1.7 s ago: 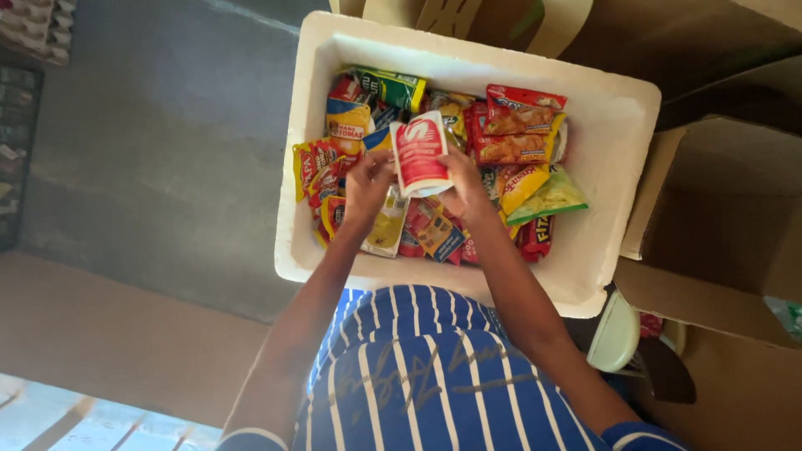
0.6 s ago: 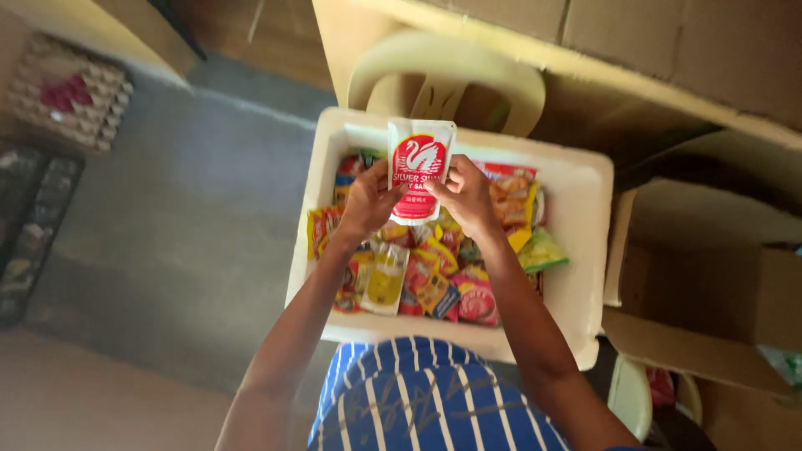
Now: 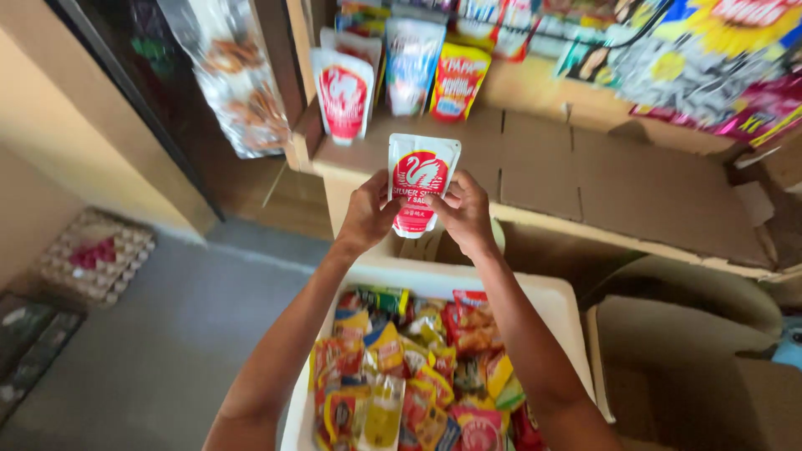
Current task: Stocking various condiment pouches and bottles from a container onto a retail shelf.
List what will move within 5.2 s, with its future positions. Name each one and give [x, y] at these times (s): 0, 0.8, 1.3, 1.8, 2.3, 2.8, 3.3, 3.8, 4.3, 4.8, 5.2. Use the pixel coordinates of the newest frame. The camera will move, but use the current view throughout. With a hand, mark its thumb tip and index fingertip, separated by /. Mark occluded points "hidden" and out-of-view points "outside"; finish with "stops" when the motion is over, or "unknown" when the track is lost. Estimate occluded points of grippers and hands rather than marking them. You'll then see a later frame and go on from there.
red and white Silver Swan soy sauce pouch: [420, 184] [412, 99] [407, 88] [404, 85] [403, 74] [403, 77] [406, 73] [405, 70] stops
left hand: [403, 200]/[399, 186] [397, 116]/[389, 97] [403, 122]/[389, 88] [406, 127]/[375, 90] [407, 116]/[377, 88] [401, 123]/[378, 90] [400, 126]/[387, 92] stops
right hand: [426, 197]/[435, 182] [409, 127]/[426, 101] [405, 125]/[418, 107] [406, 121]/[418, 102] [408, 117]/[418, 91] [408, 114]/[414, 93] [408, 110]/[419, 93] [406, 111]/[419, 92] [405, 110]/[418, 86] stops

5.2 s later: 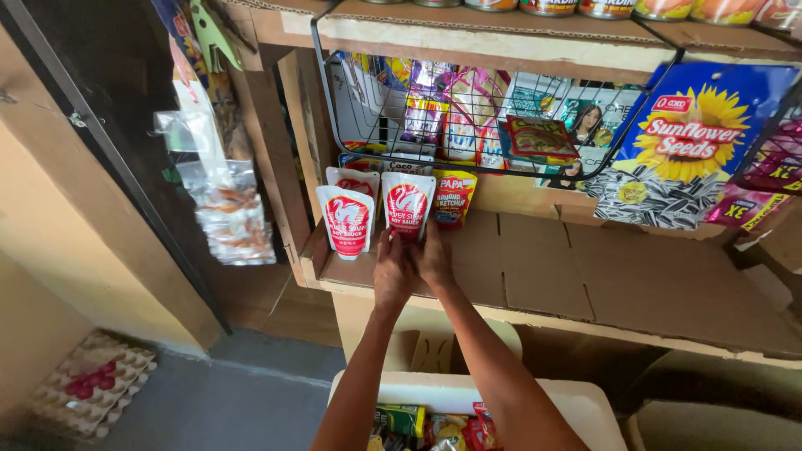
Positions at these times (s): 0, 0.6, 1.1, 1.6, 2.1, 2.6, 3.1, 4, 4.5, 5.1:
red and white Silver Swan soy sauce pouch: [406, 205] [414, 191] stops
yellow and white Patis fish sauce pouch: hidden outside outside outside outside outside outside outside outside [418, 442]
left hand: [408, 250]/[397, 229] [413, 270]/[405, 246] [422, 379]/[425, 348] outside outside outside outside outside outside outside/[402, 443]
right hand: [408, 239]/[422, 212] [419, 268]/[427, 240] [429, 362]/[426, 338] outside/[422, 447] outside outside outside outside [449, 436]/[443, 445] outside

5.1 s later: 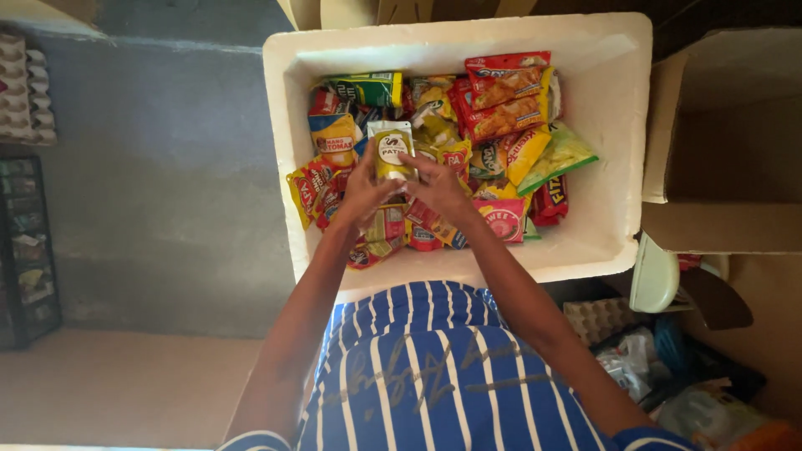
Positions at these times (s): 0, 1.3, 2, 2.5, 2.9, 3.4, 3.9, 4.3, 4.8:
yellow and white Patis fish sauce pouch: [392, 153] [392, 150] [395, 140] [394, 145] [399, 114] outside hidden hidden hidden
left hand: [400, 181]/[375, 139] [389, 178]/[367, 140] [382, 145]/[381, 148] [375, 141]/[378, 150] [377, 114]/[385, 108] outside outside outside outside
right hand: [400, 187]/[398, 154] [413, 173]/[401, 143] [410, 135]/[403, 138] [421, 125]/[412, 137] [426, 105]/[424, 99] outside outside outside outside

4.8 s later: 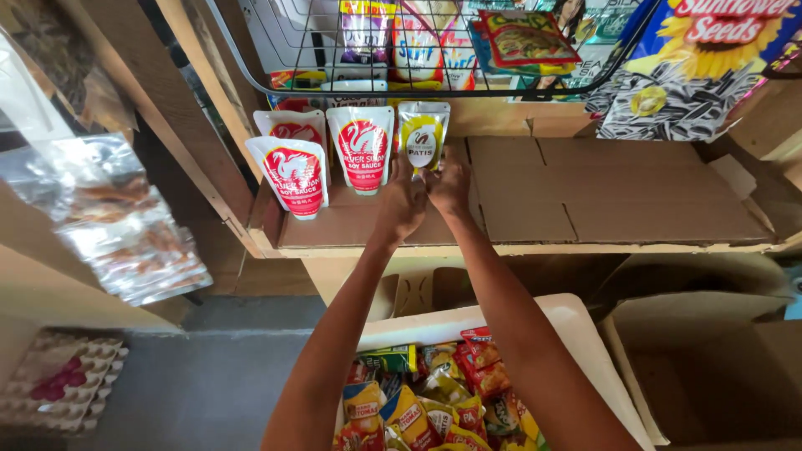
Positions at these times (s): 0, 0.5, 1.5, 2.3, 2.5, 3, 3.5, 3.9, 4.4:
yellow, blue and red Mang Tomas sauce pouch: [410, 420] [410, 420] [410, 420] [410, 421] [409, 410] [410, 402] [405, 405] [405, 398] [410, 406]
left hand: [423, 185]/[421, 190] [412, 204]/[415, 185] [415, 361]/[407, 329] [400, 400]/[394, 393] [414, 407]/[407, 399] [410, 403]/[387, 383] [402, 406]/[399, 392] [415, 424]/[414, 403] [410, 437]/[387, 408]
right hand: [420, 171]/[435, 151] [415, 172]/[424, 156] [415, 346]/[412, 338] [409, 406]/[412, 408] [419, 381]/[418, 383] [418, 387]/[427, 365] [415, 423]/[410, 397] [411, 415]/[408, 400] [422, 401]/[423, 400]

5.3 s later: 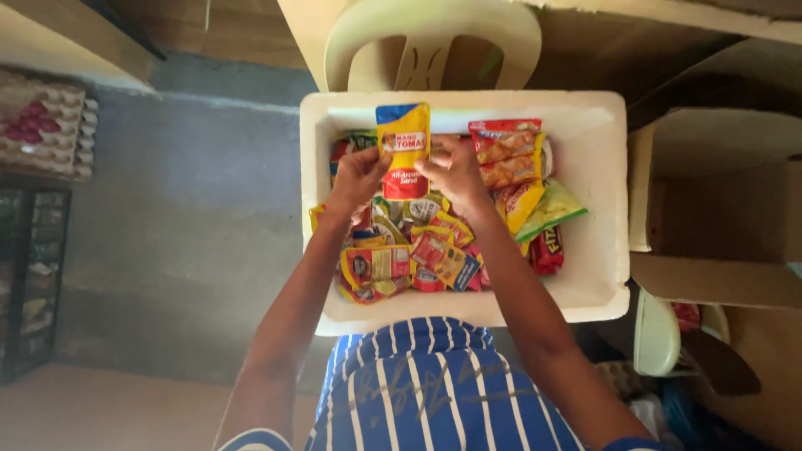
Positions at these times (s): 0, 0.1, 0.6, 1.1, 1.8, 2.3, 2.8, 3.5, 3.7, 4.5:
yellow, blue and red Mang Tomas sauce pouch: [403, 152] [408, 130] outside outside outside outside outside hidden hidden hidden
yellow, blue and red Mang Tomas sauce pouch: [352, 169] [352, 169] [352, 169] [352, 169] [352, 169] [352, 169] [352, 169] [352, 169] [352, 169] [372, 166]
left hand: [390, 156]/[399, 157] [391, 137]/[402, 132] outside outside outside outside outside outside [417, 42]/[418, 23] [363, 173]/[370, 161]
right hand: [418, 164]/[423, 141] [421, 145]/[425, 120] outside outside outside outside outside outside [418, 35]/[419, 16] [372, 178]/[368, 158]

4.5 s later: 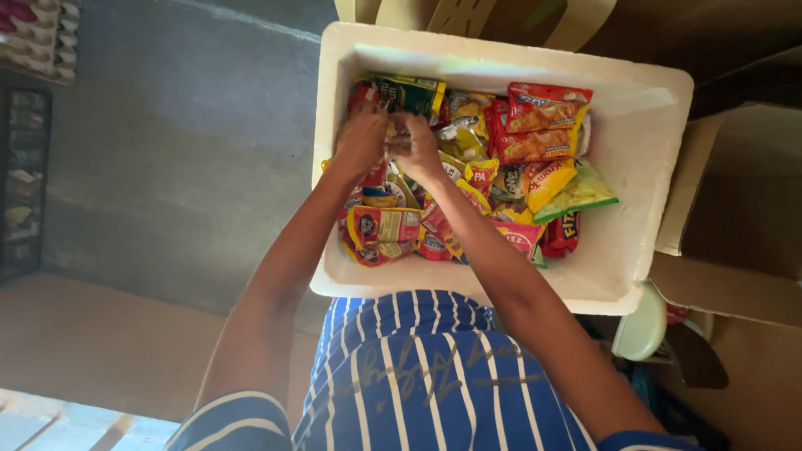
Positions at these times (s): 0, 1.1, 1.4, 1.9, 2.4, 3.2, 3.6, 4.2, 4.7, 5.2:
yellow, blue and red Mang Tomas sauce pouch: [392, 133] [407, 141] [404, 144] [404, 142] [407, 146] [419, 153] [420, 145] [494, 6] hidden hidden
left hand: [380, 136]/[389, 123] [395, 123]/[387, 116] [394, 126]/[383, 114] [408, 158]/[402, 130] [402, 163]/[391, 133] [403, 145]/[403, 148] [401, 138]/[403, 140] outside outside outside
right hand: [388, 143]/[388, 119] [404, 182]/[412, 137] [412, 171]/[417, 140] [410, 159]/[410, 134] [413, 168]/[408, 145] [439, 145]/[437, 143] [435, 144]/[437, 139] [515, 13]/outside outside outside

